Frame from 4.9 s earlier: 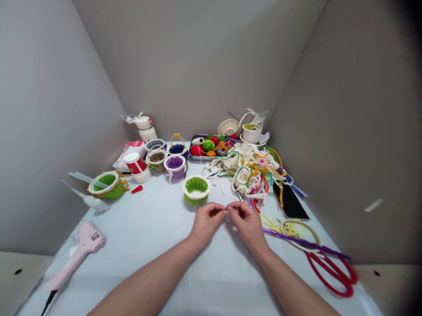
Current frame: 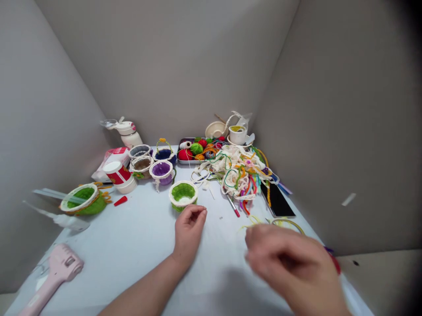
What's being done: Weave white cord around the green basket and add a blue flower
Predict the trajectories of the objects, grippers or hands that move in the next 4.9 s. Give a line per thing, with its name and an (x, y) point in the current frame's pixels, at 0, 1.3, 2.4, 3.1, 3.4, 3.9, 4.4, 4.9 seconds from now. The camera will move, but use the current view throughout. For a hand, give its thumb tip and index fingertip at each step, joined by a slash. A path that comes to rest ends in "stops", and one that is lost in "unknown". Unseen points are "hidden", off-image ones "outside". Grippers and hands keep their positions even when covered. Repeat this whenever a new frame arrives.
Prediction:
short thin white cord: (205, 211) (215, 214) stops
left hand: (205, 210)/(205, 211) (214, 218)/(216, 216) stops
right hand: (242, 236)/(238, 243) (219, 216)/(219, 220) stops

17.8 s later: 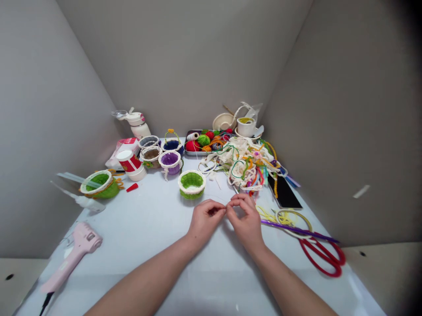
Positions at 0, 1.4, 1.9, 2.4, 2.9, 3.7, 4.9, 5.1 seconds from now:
left hand: (225, 210)/(227, 210) (220, 205)/(222, 206) (224, 213)/(228, 211) (221, 207)/(225, 211) (214, 202)/(218, 203) (223, 207)/(224, 213) (225, 211)/(223, 215) (222, 218)/(221, 219)
right hand: (230, 205)/(229, 209) (227, 209)/(223, 210) (240, 197)/(235, 200) (232, 207)/(229, 212) (239, 204)/(235, 208) (235, 208)/(232, 213) (242, 203)/(241, 205) (245, 203)/(242, 205)

